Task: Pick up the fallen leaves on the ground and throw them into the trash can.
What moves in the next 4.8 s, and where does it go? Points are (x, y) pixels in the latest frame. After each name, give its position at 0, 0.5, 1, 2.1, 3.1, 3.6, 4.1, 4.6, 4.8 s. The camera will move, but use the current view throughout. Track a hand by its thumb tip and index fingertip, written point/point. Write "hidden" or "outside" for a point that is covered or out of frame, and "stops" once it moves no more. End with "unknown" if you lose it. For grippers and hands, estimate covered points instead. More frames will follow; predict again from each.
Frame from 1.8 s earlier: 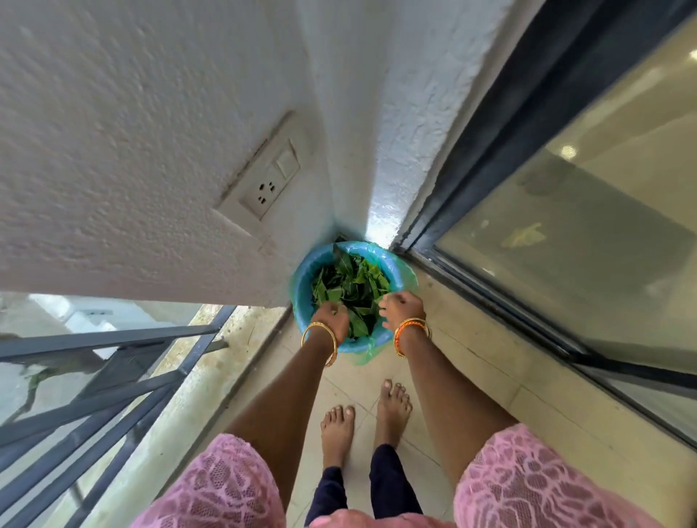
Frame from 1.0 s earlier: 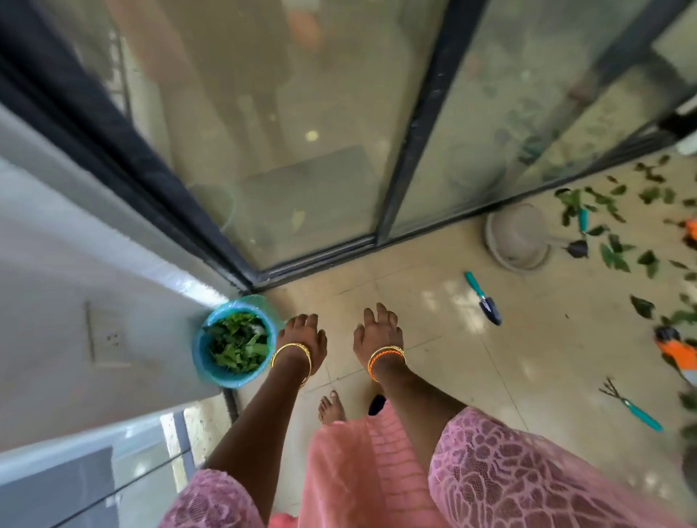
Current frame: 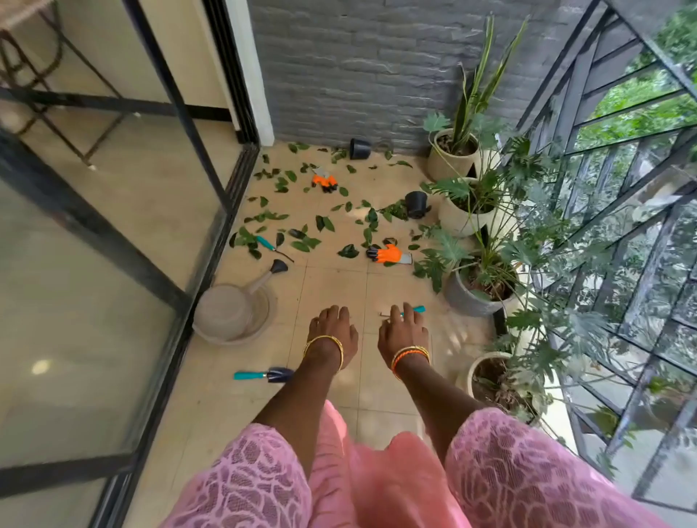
orange gardening glove: (389, 255) (389, 255) (389, 255) (389, 255) (389, 255) (389, 255) (389, 255) (373, 251) (367, 250)
left hand: (352, 325)/(343, 306) (361, 233)/(358, 224) (352, 197)/(349, 193) (334, 249)/(332, 248) (339, 237)/(342, 241) (345, 243)/(343, 243) (353, 238)/(353, 247) (354, 242)/(352, 244) (355, 246)/(351, 247)
right hand: (386, 323)/(395, 308) (392, 237)/(400, 236) (384, 208)/(387, 210) (352, 255)/(352, 246) (361, 240)/(360, 240) (376, 250)/(378, 252) (354, 239)/(351, 240) (356, 257)/(364, 253) (369, 257)/(376, 255)

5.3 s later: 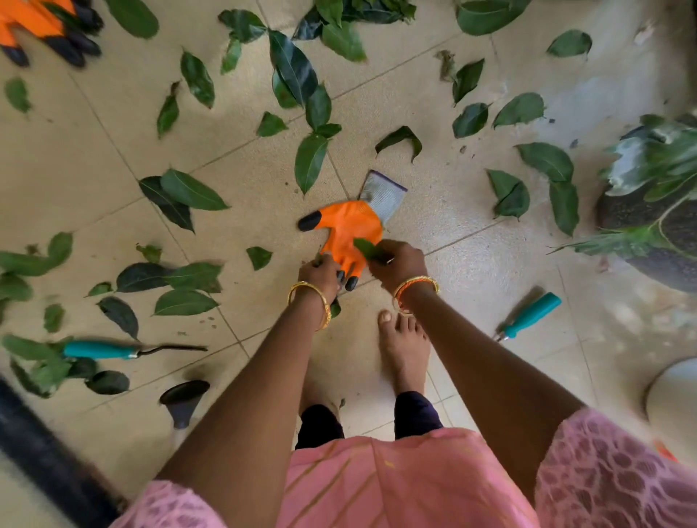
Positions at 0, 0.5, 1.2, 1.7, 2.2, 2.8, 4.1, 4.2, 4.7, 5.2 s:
bunch of green leaves: (332, 303) (290, 304) (218, 324) (270, 285) (316, 244) (380, 185) (419, 181) (429, 142) (469, 145) (448, 138)
left hand: (330, 251)/(341, 266) (271, 270)/(280, 280) (182, 272)/(218, 293) (263, 261)/(275, 268) (296, 186)/(307, 221) (371, 135)/(381, 166) (434, 151)/(440, 166) (455, 128)/(451, 158) (476, 134)/(468, 164) (462, 141)/(458, 155)
right hand: (369, 258)/(369, 258) (316, 252)/(312, 257) (257, 273)/(256, 267) (267, 240)/(267, 254) (396, 147)/(405, 133) (389, 161)/(411, 149) (491, 156)/(494, 169) (467, 178)/(468, 177) (487, 153)/(508, 125) (481, 202)/(490, 204)

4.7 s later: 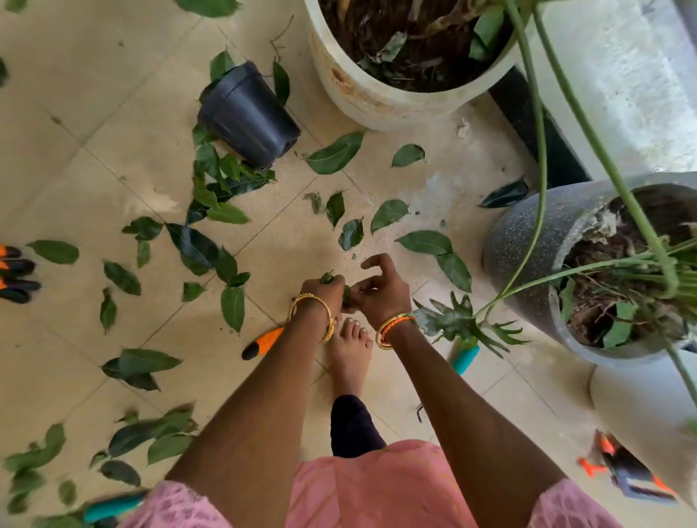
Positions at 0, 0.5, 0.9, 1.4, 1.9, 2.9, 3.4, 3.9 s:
bunch of green leaves: (338, 290) (328, 274) (310, 277) (317, 314) (310, 319) (292, 295) (302, 292) (313, 289)
left hand: (341, 279)/(344, 299) (341, 270)/(339, 287) (320, 274)/(316, 288) (318, 280)/(320, 288) (326, 264)/(314, 284) (300, 268)/(294, 280) unknown
right hand: (352, 294)/(360, 270) (385, 292)/(396, 285) (372, 305)/(375, 297) (350, 291)/(361, 271) (318, 313)/(325, 289) (354, 235)/(351, 226) unknown

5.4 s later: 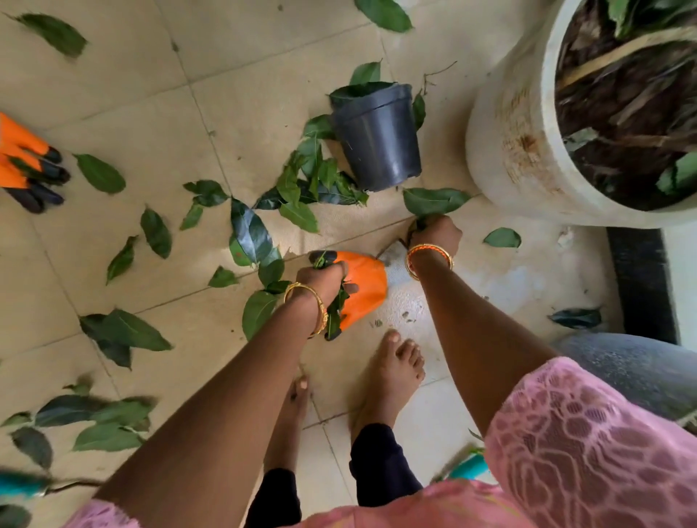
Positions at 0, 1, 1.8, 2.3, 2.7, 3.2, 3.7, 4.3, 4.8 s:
bunch of green leaves: (335, 298) (373, 313) (398, 305) (411, 303) (439, 310) (441, 301) (408, 333) (261, 389) (188, 411)
left hand: (347, 272)/(345, 276) (380, 275)/(385, 294) (417, 268)/(415, 286) (432, 274)/(431, 290) (468, 285)/(452, 298) (459, 277)/(457, 293) (432, 305)/(419, 320) (271, 366)/(269, 374) (184, 384)/(194, 389)
right hand: (426, 226)/(426, 223) (401, 288)/(411, 278) (483, 259)/(493, 231) (490, 273)/(481, 265) (476, 294)/(481, 289) (534, 305)/(560, 293) (509, 333)/(503, 318) (278, 384)/(285, 368) (251, 334)/(263, 279)

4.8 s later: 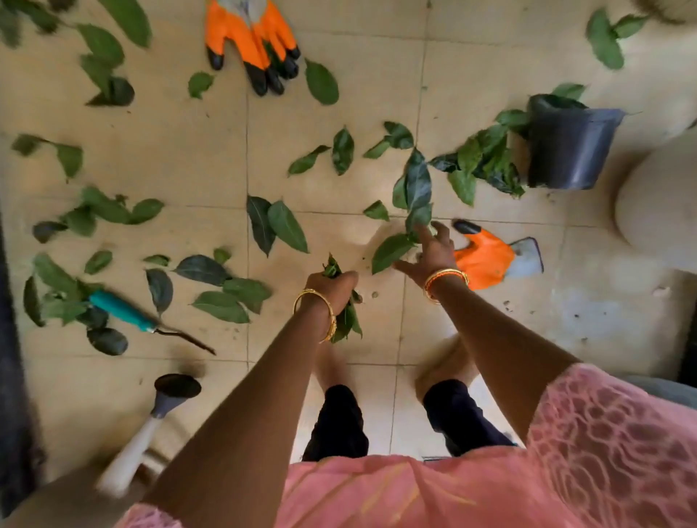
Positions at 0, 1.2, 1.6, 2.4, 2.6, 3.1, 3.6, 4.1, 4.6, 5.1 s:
bunch of green leaves: (344, 303) (349, 299) (361, 296) (331, 277) (334, 270) (342, 278) (341, 265) (345, 222) (346, 225) (352, 181)
left hand: (355, 279)/(348, 289) (355, 275)/(360, 283) (369, 265)/(362, 273) (332, 252)/(329, 260) (335, 246)/(333, 254) (344, 248)/(333, 265) (355, 242)/(351, 251) (358, 204)/(350, 210) (359, 207)/(353, 213) (356, 156)/(355, 173)
right hand: (393, 265)/(415, 225) (392, 263)/(395, 255) (369, 285)/(370, 270) (402, 237)/(400, 232) (386, 230)/(378, 224) (360, 249)/(356, 234) (360, 268)/(351, 274) (403, 189)/(428, 182) (419, 191)/(421, 190) (379, 163)/(376, 158)

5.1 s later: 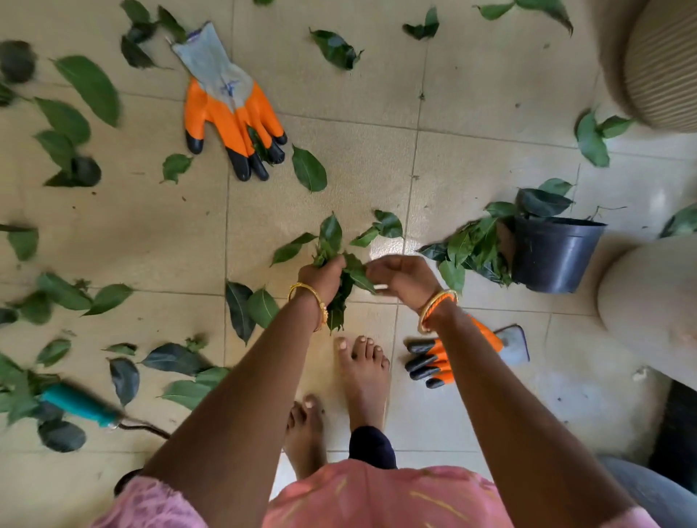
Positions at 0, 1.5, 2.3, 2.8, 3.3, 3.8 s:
bunch of green leaves: (340, 281) (262, 300) (258, 341) (241, 391) (240, 365) (244, 380)
pair of green leaves: (252, 307) (252, 307) (252, 307) (252, 307) (240, 298) (257, 314)
left hand: (345, 257)/(343, 271) (271, 274)/(270, 278) (246, 292)/(262, 317) (241, 370)/(246, 372) (233, 359)/(235, 368) (275, 402)/(273, 391)
right hand: (369, 266)/(365, 262) (287, 247)/(332, 223) (256, 313)/(253, 308) (255, 338)/(256, 345) (226, 322)/(247, 287) (241, 324)/(247, 317)

